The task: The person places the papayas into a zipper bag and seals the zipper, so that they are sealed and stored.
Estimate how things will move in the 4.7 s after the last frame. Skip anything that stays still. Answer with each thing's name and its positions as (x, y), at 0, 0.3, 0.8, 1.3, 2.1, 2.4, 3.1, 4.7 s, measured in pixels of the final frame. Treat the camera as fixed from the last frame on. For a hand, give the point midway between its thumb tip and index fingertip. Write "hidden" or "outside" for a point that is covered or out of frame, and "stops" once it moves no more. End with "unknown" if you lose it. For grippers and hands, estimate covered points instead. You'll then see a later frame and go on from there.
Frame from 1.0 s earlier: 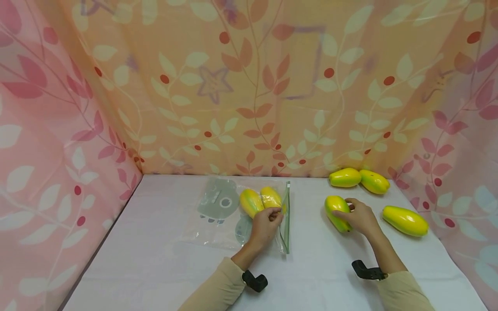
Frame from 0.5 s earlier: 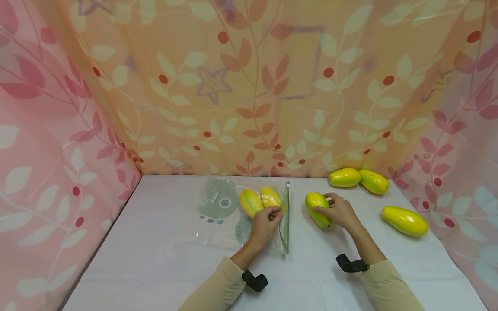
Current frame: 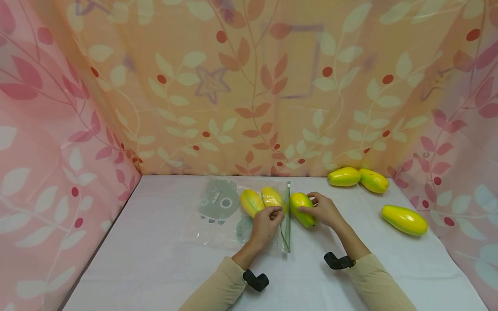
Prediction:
yellow-green papaya: (303, 210) (296, 210) (288, 212) (289, 211) (273, 197) (272, 198) (268, 199) (268, 199)
right hand: (303, 203) (295, 203) (287, 206) (292, 213) (284, 202) (282, 205) (289, 205) (382, 199)

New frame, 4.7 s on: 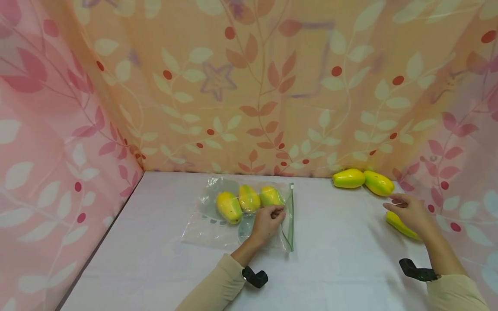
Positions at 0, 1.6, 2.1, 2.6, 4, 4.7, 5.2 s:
yellow-green papaya: (405, 225) (407, 223) (407, 223) hidden (360, 211) (337, 210) (325, 209)
right hand: (388, 202) (413, 221) (411, 223) unknown

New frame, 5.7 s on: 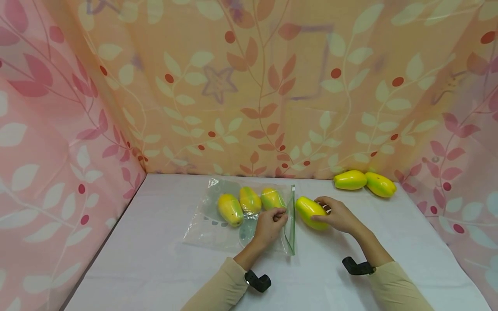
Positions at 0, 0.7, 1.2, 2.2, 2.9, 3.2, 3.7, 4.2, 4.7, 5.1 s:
yellow-green papaya: (312, 213) (298, 215) (292, 209) (288, 205) (279, 200) stops
right hand: (312, 210) (297, 212) (293, 205) (294, 209) (289, 207) (289, 208) (306, 201) (324, 195) (338, 188) (346, 185)

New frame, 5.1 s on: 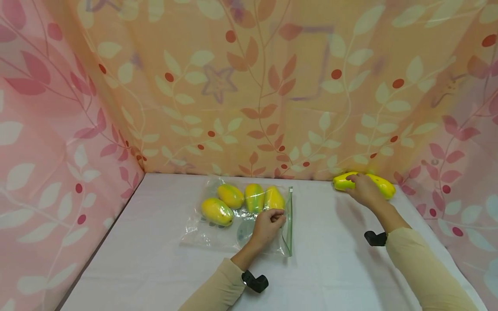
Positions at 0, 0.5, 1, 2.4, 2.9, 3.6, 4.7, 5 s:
yellow-green papaya: (349, 181) (349, 182) (349, 181) (348, 186) (349, 187) (352, 190) (349, 203) (344, 204)
right hand: (346, 186) (347, 180) (347, 180) (350, 183) (349, 183) (355, 190) (351, 204) (347, 205)

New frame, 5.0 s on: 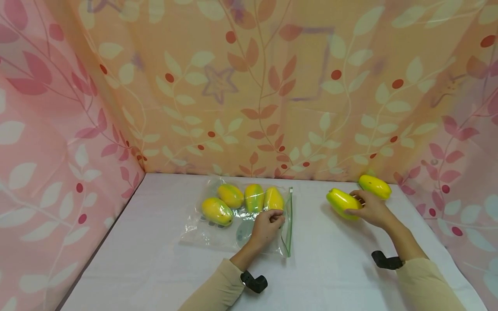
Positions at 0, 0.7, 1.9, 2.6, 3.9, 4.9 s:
yellow-green papaya: (344, 204) (330, 212) (303, 227) (291, 232) (278, 231) (257, 229)
right hand: (347, 205) (333, 211) (302, 226) (288, 230) (285, 231) (290, 223)

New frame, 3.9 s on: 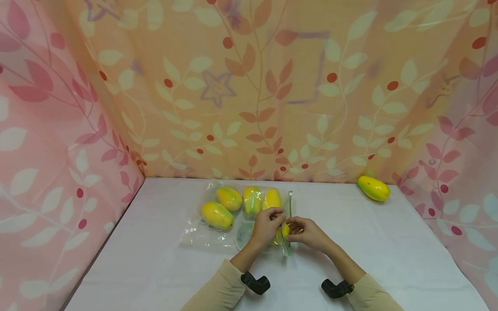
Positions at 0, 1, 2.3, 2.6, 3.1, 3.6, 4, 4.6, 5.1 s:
yellow-green papaya: (278, 233) (256, 231) stops
right hand: (284, 232) (289, 225) (362, 180) (370, 178) (378, 182) (382, 184) (381, 187) (376, 190) (375, 190)

